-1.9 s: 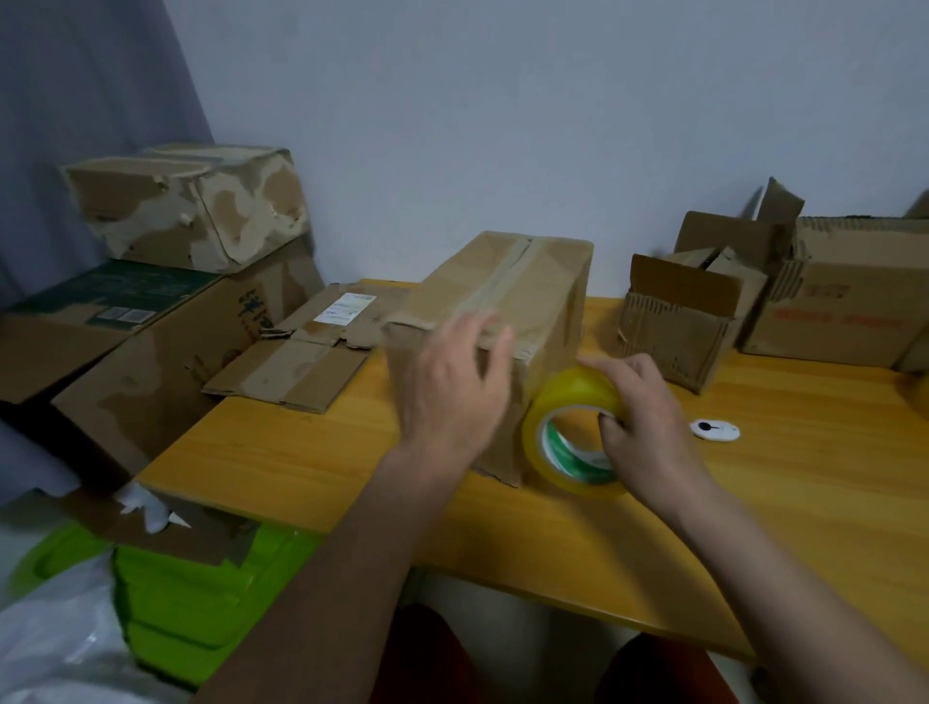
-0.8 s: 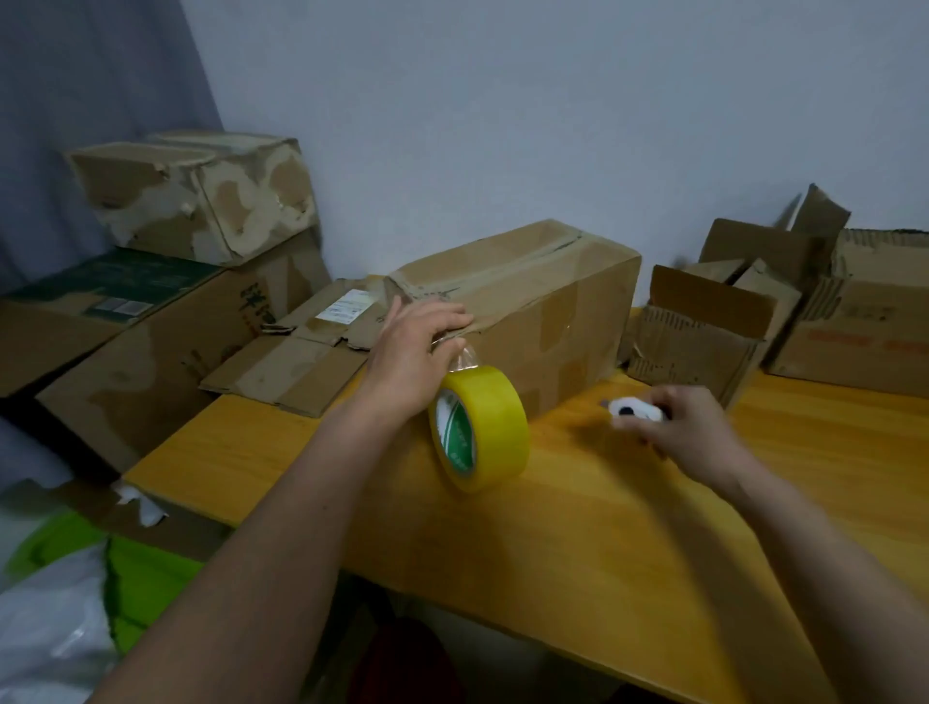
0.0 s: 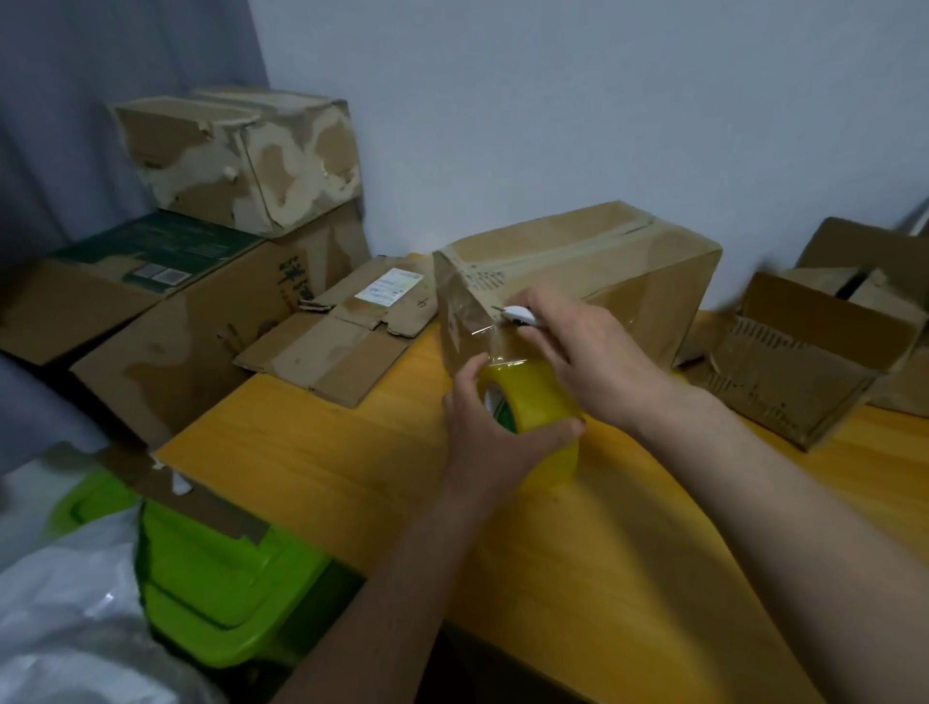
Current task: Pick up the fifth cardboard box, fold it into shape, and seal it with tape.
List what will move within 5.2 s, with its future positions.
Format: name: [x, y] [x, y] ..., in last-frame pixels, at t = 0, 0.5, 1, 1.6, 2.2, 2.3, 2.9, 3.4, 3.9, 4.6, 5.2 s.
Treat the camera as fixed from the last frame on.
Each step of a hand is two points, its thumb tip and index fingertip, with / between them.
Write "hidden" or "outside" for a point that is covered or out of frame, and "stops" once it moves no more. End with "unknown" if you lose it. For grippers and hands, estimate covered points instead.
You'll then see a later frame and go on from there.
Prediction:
large brown cardboard box: [581, 290] [581, 290] [581, 290] [581, 290] [581, 290] [581, 290] [581, 290] [581, 290] [581, 290] [581, 290] [558, 322]
yellow packing tape roll: [528, 424] [545, 436] [552, 426] [542, 435] [556, 484] [569, 496] [590, 525] [589, 533] [596, 521] [657, 543] [666, 556]
small white box cutter: [521, 315] [513, 314] [542, 307] [606, 337] [619, 451] stops
left hand: [590, 426]/[498, 349] [580, 398]/[522, 378] [511, 369]/[517, 372] [508, 367]/[515, 377] [532, 416]/[539, 422] [542, 427]/[547, 432] [586, 477]/[537, 446] [590, 474]/[585, 454] [578, 465]/[575, 448] [460, 292]/[467, 259] [470, 242]/[461, 260]
right hand: [517, 326]/[509, 316] [517, 320]/[510, 305] [542, 317]/[542, 302] [608, 343]/[601, 332] [565, 402]/[563, 408] [566, 418]/[572, 429] [596, 447]/[597, 469] [595, 456]/[588, 478] [607, 460]/[609, 421] [653, 624]/[642, 540] [580, 233]/[591, 248]

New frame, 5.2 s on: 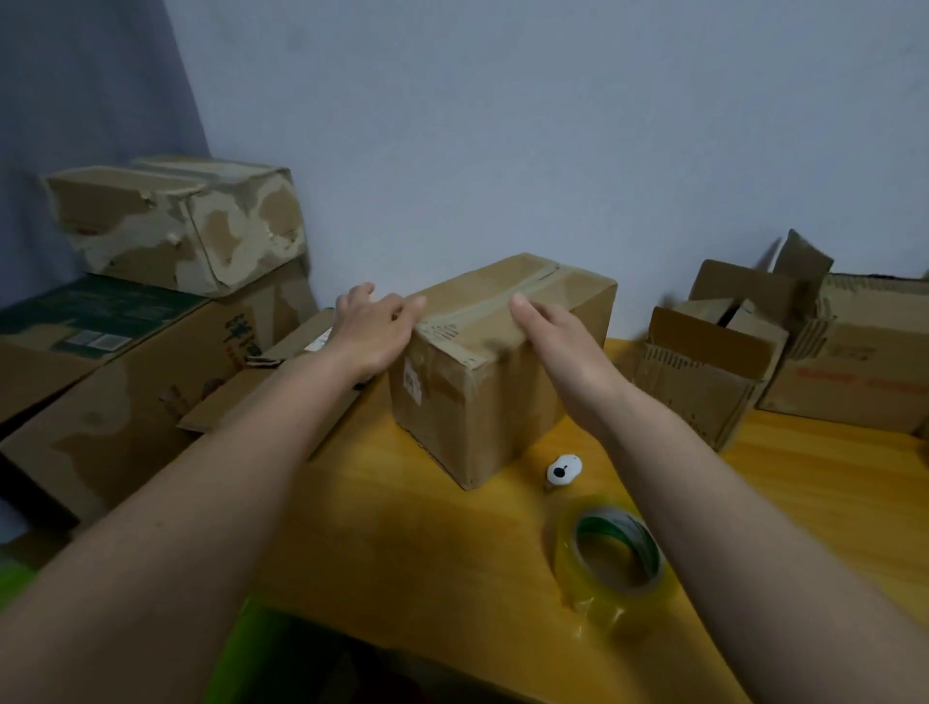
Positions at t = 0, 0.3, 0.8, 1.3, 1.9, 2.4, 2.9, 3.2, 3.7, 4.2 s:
large brown cardboard box: [496, 360] [487, 372] [468, 388] [470, 386] [466, 383] [469, 382] [462, 378] [475, 374] [474, 373] [442, 373]
left hand: [415, 295]/[408, 310] [428, 303]/[422, 327] [390, 350]/[433, 350] [444, 408]/[439, 363] [392, 437]/[419, 376] [366, 425]/[407, 367] [370, 353]/[405, 364] [397, 334]/[424, 363] [464, 382]/[423, 362] [545, 382]/[445, 333]
right hand: [506, 286]/[519, 296] [531, 261]/[530, 291] [550, 317]/[513, 317] [506, 411]/[500, 348] [401, 400]/[423, 326] [386, 402]/[419, 329] [405, 388]/[428, 333] [523, 328]/[504, 326] [504, 383]/[517, 334] [546, 438]/[524, 393]

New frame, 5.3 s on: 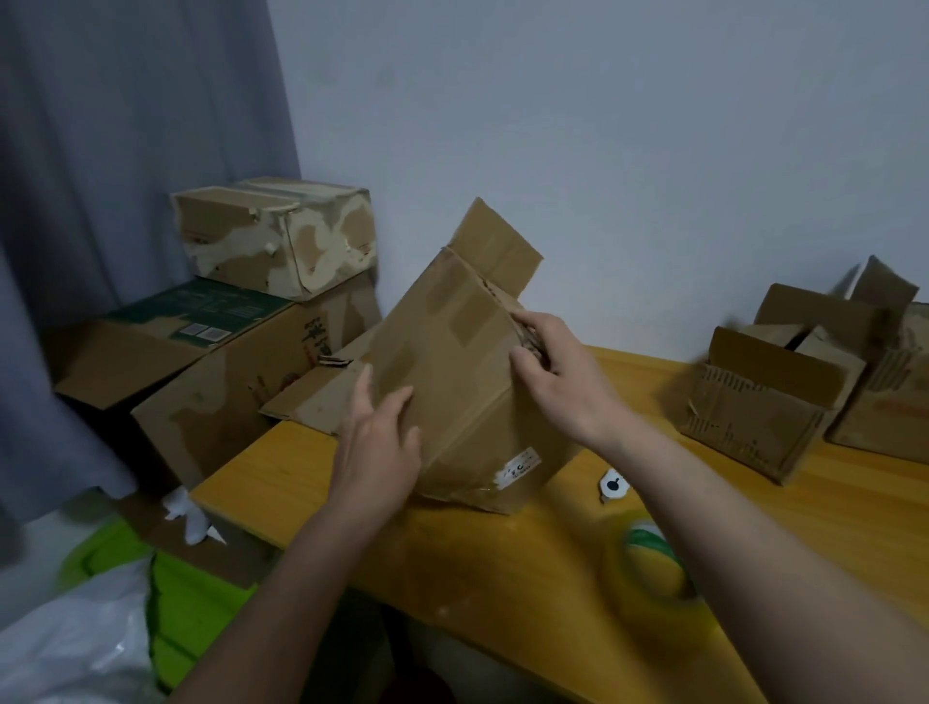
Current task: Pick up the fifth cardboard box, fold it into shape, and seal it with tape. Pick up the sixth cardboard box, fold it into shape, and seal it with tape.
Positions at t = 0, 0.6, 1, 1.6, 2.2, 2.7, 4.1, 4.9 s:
large brown cardboard box: [462, 377] [472, 390] [521, 352] [589, 327] [607, 326] stops
small cardboard box with white shipping label: [319, 392] [319, 392] [319, 392] [319, 392] [368, 376] [372, 408] [464, 497] [490, 441]
left hand: [413, 419]/[406, 376] [403, 343]/[338, 347] [459, 311]/[433, 308] [545, 359]/[543, 295] [393, 430]/[365, 407] [412, 456]/[408, 454] [412, 392]/[423, 410] [374, 400]/[371, 413]
right hand: [511, 338]/[504, 304] [517, 400]/[592, 335] [616, 350]/[604, 312] [658, 369]/[620, 314] [523, 414]/[506, 381] [435, 430]/[458, 418] [513, 449]/[499, 461] [586, 400]/[584, 401]

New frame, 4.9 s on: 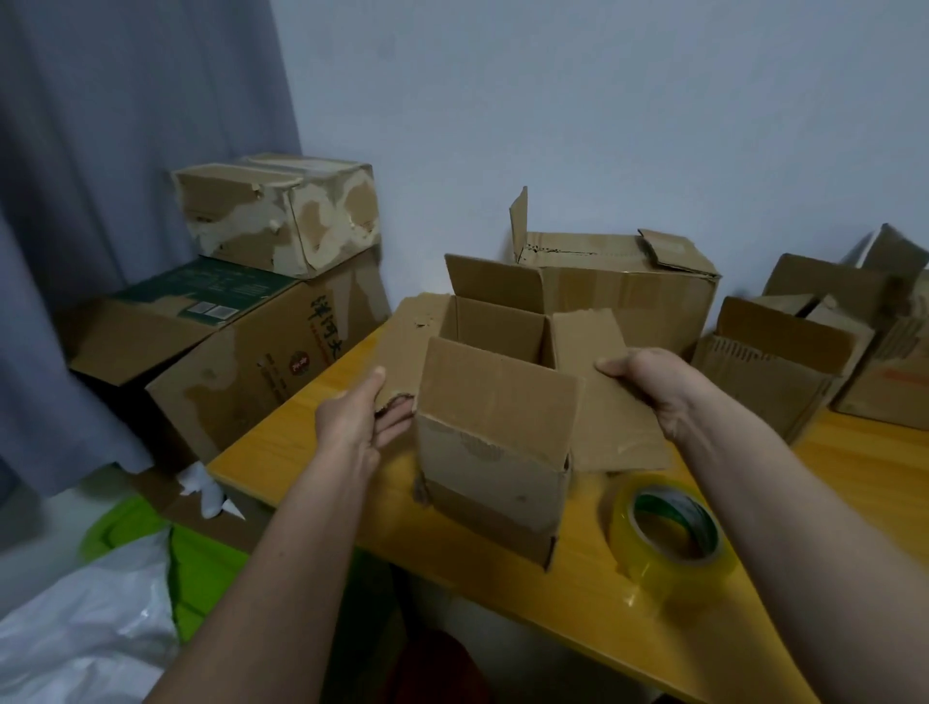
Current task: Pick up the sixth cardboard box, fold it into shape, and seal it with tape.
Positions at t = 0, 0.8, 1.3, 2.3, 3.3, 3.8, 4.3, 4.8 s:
small cardboard box with white shipping label: [498, 414] [485, 406] [454, 392] [490, 394] [504, 376] [485, 409] [501, 440] [492, 445]
left hand: [384, 372]/[382, 386] [437, 404]/[457, 401] [393, 413]/[412, 430] [412, 408]/[448, 407] [421, 369]/[449, 367] [424, 405]/[435, 417] [436, 456]/[443, 464] [419, 430]/[420, 484]
right hand: [596, 369]/[594, 370] [570, 376]/[556, 381] [584, 358]/[578, 348] [605, 342]/[599, 356] [573, 386]/[537, 414] [539, 430]/[538, 457] [564, 386]/[564, 318] [563, 398]/[552, 366]

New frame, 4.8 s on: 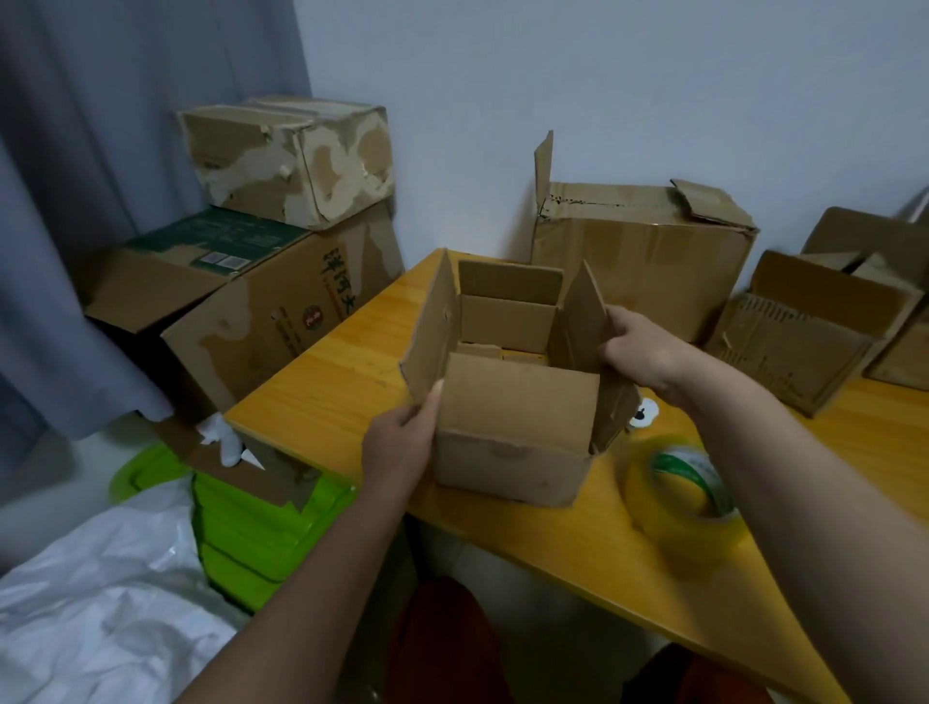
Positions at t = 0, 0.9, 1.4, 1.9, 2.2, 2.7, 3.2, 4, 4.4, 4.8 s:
yellow packing tape roll: [687, 494] [687, 494] [687, 494] [687, 494] [687, 494] [687, 494] [687, 494] [793, 500] [877, 510] [778, 385]
small cardboard box with white shipping label: [515, 392] [507, 403] [499, 399] [501, 402] [508, 400] [510, 403] [516, 430] [598, 424] [611, 423] [597, 422]
left hand: [436, 382]/[436, 436] [457, 387]/[421, 355] [461, 416]/[431, 374] [461, 437]/[404, 344] [522, 467]/[462, 355] [525, 481]/[476, 379] [503, 527]/[541, 396] [724, 486]/[666, 384] [675, 489]/[656, 388] [634, 385]/[640, 344]
right hand: [585, 352]/[575, 320] [545, 391]/[559, 418] [509, 378]/[520, 272] [508, 358]/[512, 328] [534, 339]/[539, 289] [522, 370]/[522, 362] [567, 402]/[539, 396] [765, 525]/[752, 505] [890, 552]/[862, 511] [780, 423]/[757, 403]

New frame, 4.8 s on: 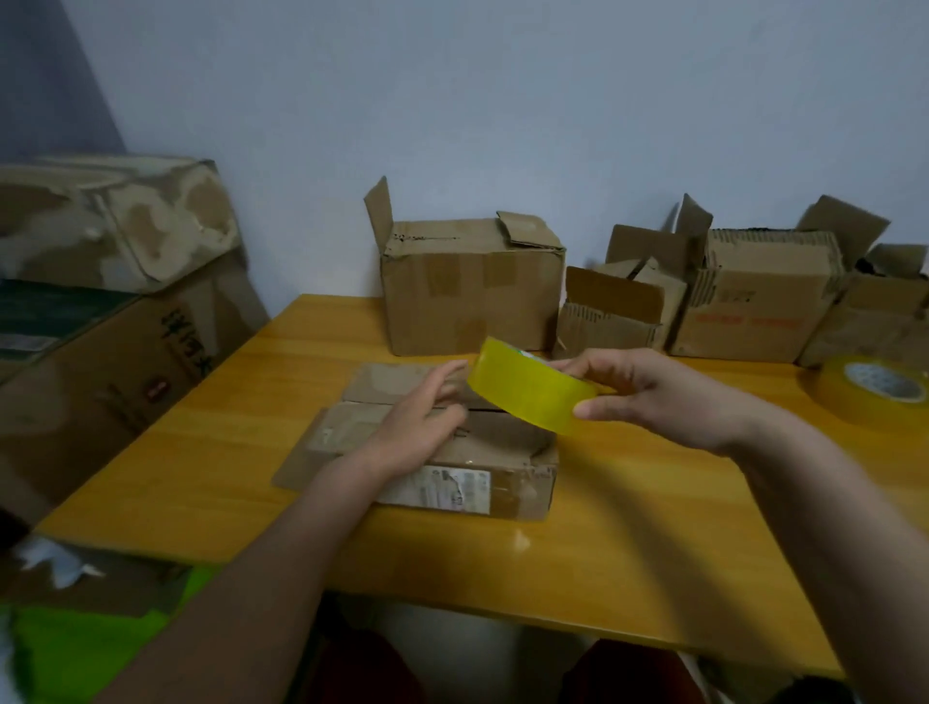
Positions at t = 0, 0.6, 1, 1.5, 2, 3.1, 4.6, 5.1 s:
yellow packing tape roll: [531, 386] [470, 392] [470, 406] [477, 418] [477, 423] [466, 340] [405, 356] [409, 361]
left hand: [471, 400]/[474, 362] [426, 386]/[434, 373] [427, 403]/[430, 387] [431, 425]/[433, 409] [427, 423]/[438, 426] [398, 368]/[410, 367] [316, 391]/[314, 409] [302, 398]/[314, 393]
right hand: [571, 412]/[555, 399] [493, 396]/[487, 394] [500, 426]/[495, 418] [509, 459]/[488, 440] [506, 465]/[482, 441] [473, 359]/[476, 336] [441, 361]/[452, 332] [441, 366]/[446, 341]

